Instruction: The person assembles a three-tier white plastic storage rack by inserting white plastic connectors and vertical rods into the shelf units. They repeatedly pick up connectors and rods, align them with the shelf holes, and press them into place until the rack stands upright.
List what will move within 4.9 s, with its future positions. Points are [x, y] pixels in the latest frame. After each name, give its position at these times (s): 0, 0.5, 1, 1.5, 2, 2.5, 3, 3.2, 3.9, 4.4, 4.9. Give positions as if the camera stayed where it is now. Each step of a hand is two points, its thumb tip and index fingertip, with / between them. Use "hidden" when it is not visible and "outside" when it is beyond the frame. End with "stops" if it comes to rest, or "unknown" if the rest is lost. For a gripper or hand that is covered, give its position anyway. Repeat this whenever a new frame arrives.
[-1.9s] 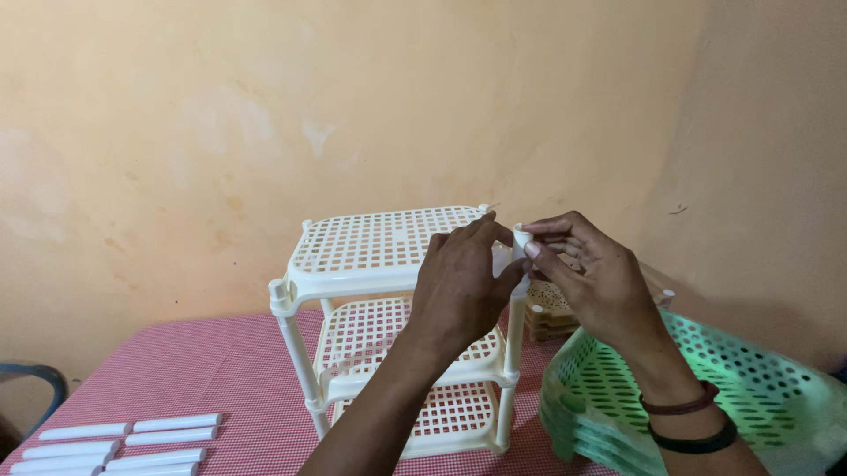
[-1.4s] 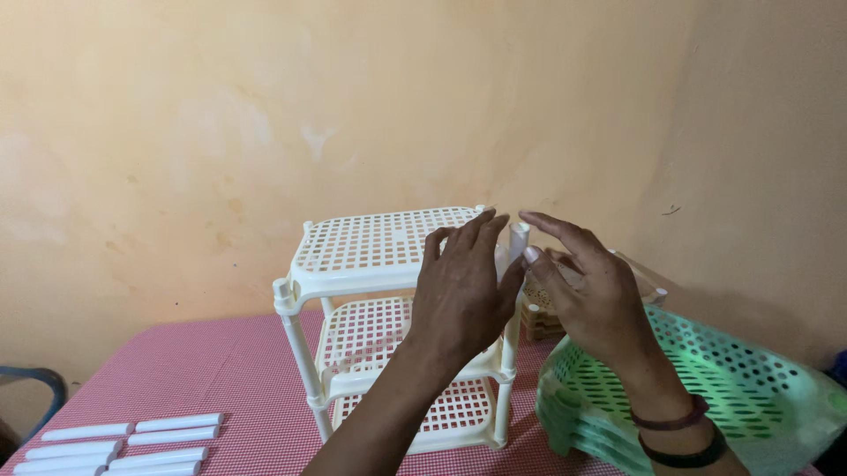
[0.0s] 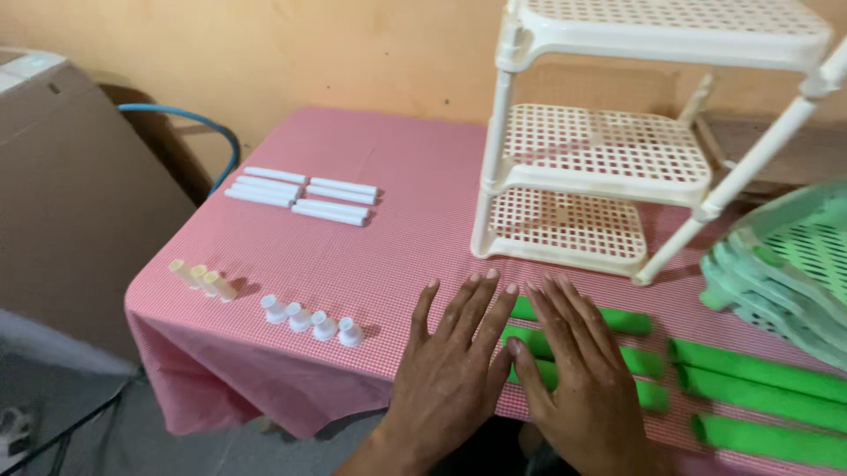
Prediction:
cream plastic connector: [220, 286] [220, 286] [220, 286] [220, 286] [216, 289] [327, 290] [519, 303] [531, 304] [522, 288] [525, 292] [539, 300]
left hand: [508, 351]/[507, 291] [307, 374]/[279, 319] [177, 330]/[157, 302] [174, 298]/[165, 280] [164, 312]/[153, 294] [283, 315]/[274, 290] [510, 325]/[508, 294] [518, 325]/[510, 289] [529, 307]/[517, 273] [530, 304]/[521, 272] [531, 317]/[526, 279]
right hand: [514, 348]/[534, 287] [309, 369]/[300, 308] [220, 330]/[210, 294] [198, 298]/[188, 267] [184, 307]/[181, 275] [297, 310]/[297, 275] [518, 320]/[527, 288] [534, 317]/[550, 286] [520, 325]/[541, 307] [519, 326]/[538, 303] [540, 317]/[556, 284]

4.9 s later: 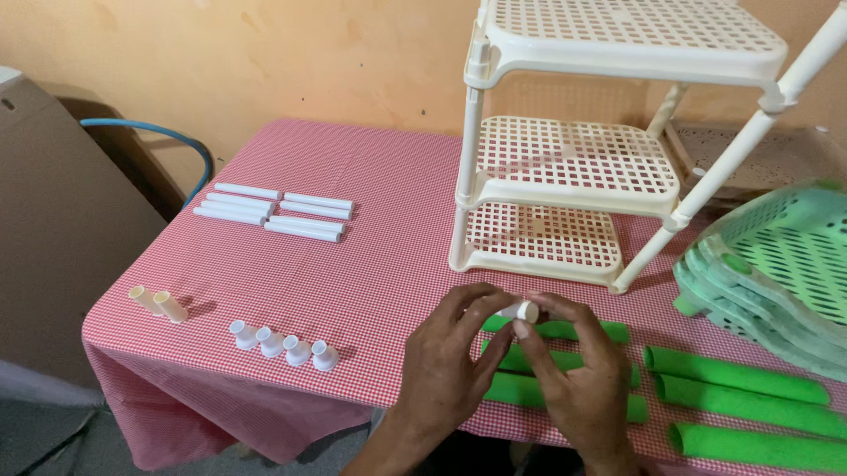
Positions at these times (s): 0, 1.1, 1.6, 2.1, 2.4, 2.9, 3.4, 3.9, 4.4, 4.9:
cream plastic connector: [520, 312] [540, 298] [542, 308] [535, 310] [532, 308] [528, 304] [543, 313] [537, 315] [534, 314] [501, 307]
left hand: [512, 331]/[506, 294] [526, 341]/[527, 309] [531, 339]/[521, 308] [521, 325]/[521, 291] [517, 313]/[530, 276] [528, 322]/[524, 267] [535, 345]/[555, 316] [534, 350]/[555, 320] [532, 335]/[531, 285] [499, 329]/[485, 269]
right hand: [521, 331]/[535, 297] [548, 318]/[560, 286] [542, 331]/[569, 281] [547, 335]/[559, 302] [536, 342]/[555, 312] [537, 335]/[546, 308] [564, 321]/[554, 293] [556, 328]/[551, 295] [542, 338]/[545, 298] [509, 335]/[515, 292]

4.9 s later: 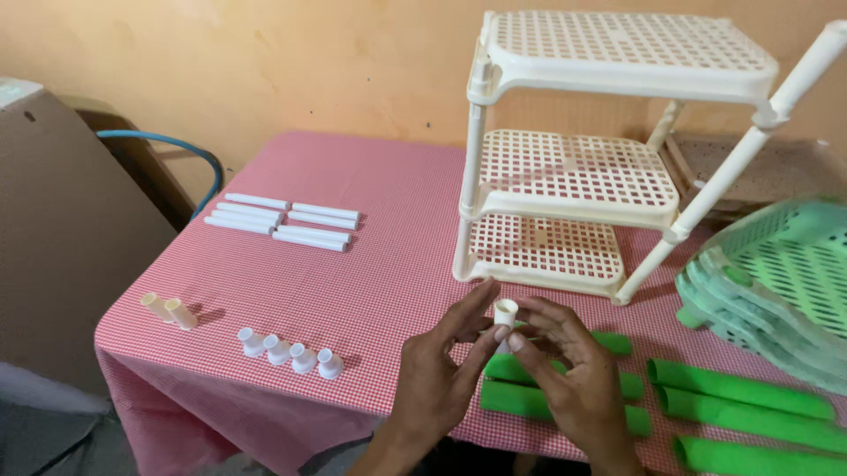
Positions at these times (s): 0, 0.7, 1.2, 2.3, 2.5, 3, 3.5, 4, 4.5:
cream plastic connector: [504, 316] [493, 50] outside [488, 21] [487, 28] [483, 35] [482, 44] [477, 37] [495, 46]
left hand: [503, 336]/[488, 278] [486, 70]/[476, 41] outside [479, 26]/[478, 7] [479, 56]/[476, 30] [475, 101]/[473, 35] [475, 106]/[474, 43] [476, 96]/[460, 33] [610, 205]/[628, 108]
right hand: [512, 343]/[518, 301] [496, 100]/[509, 35] [487, 19]/outside [484, 40]/outside [486, 44]/outside [482, 46]/[493, 2] [480, 55]/[490, 13] [486, 54]/outside [598, 186]/[644, 93]

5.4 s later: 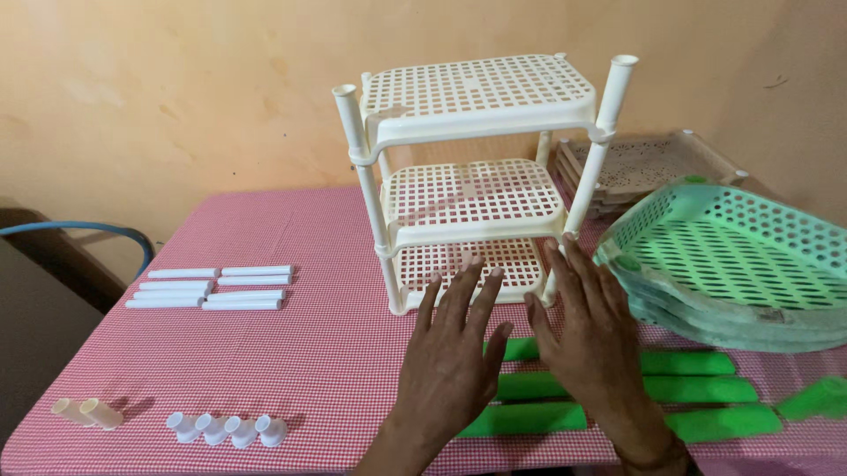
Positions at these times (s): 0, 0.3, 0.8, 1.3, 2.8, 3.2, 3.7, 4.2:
cream plastic connector: [615, 93] [615, 93] [600, 97] [552, 105] [403, 104] [417, 102] [379, 93] [338, 88]
cream plastic connector: [351, 119] [351, 119] [346, 94] [357, 66] [398, 42] [400, 42] [453, 24] [485, 35]
left hand: [507, 332]/[492, 277] [507, 292]/[503, 240] [488, 274]/[479, 232] [478, 243]/[457, 209] [432, 221]/[396, 176] [527, 183]/[534, 120] [527, 186]/[515, 110] [450, 184]/[405, 116]
right hand: [530, 303]/[553, 247] [531, 246]/[537, 203] [515, 262]/[523, 224] [517, 257]/[524, 229] [491, 238]/[514, 192] [526, 199]/[554, 155] [500, 233]/[519, 198] [432, 274]/[438, 218]

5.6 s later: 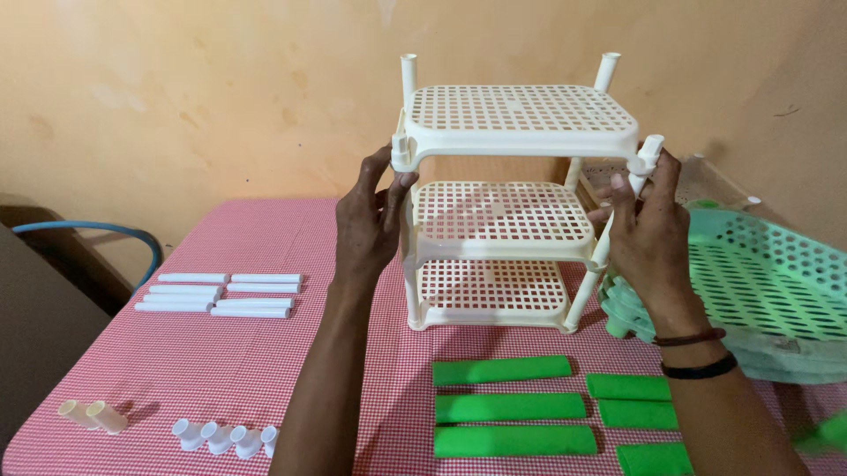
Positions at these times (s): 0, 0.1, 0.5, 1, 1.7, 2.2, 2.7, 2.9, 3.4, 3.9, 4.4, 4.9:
cream plastic connector: [106, 416] [106, 416] [106, 416] [106, 416] [106, 416] [106, 416] [106, 416] [106, 416] [111, 412] [106, 426] [178, 406] [413, 343]
left hand: [411, 176]/[395, 149] [411, 176]/[395, 151] [409, 179]/[394, 149] [430, 204]/[384, 152] [491, 321]/[464, 258] [307, 394]/[255, 340] outside/[10, 473] outside [70, 428]/[40, 412] [47, 445]/[36, 436] [102, 444]/[83, 427] [380, 382]/[374, 337]
right hand: [617, 177]/[639, 154] [618, 178]/[638, 156] [615, 179]/[639, 153] [598, 213]/[670, 148] [520, 323]/[561, 261] [324, 402]/[344, 322] outside/[129, 432] [120, 474]/[86, 440] [84, 449]/[62, 422] [79, 458]/[52, 435] [156, 461]/[143, 405] [402, 379]/[404, 325]

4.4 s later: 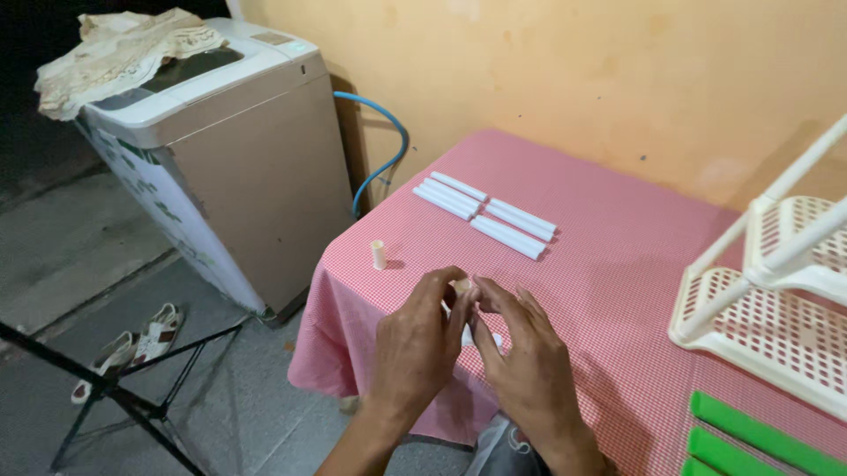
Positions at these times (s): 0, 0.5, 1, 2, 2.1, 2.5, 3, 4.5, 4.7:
cream plastic connector: [462, 291] [719, 362] outside outside outside [842, 414] outside outside outside
left hand: [471, 295]/[460, 274] [745, 389]/[762, 342] outside outside outside outside outside outside outside
right hand: [472, 327]/[480, 280] [742, 398]/[779, 346] outside outside outside outside outside outside outside

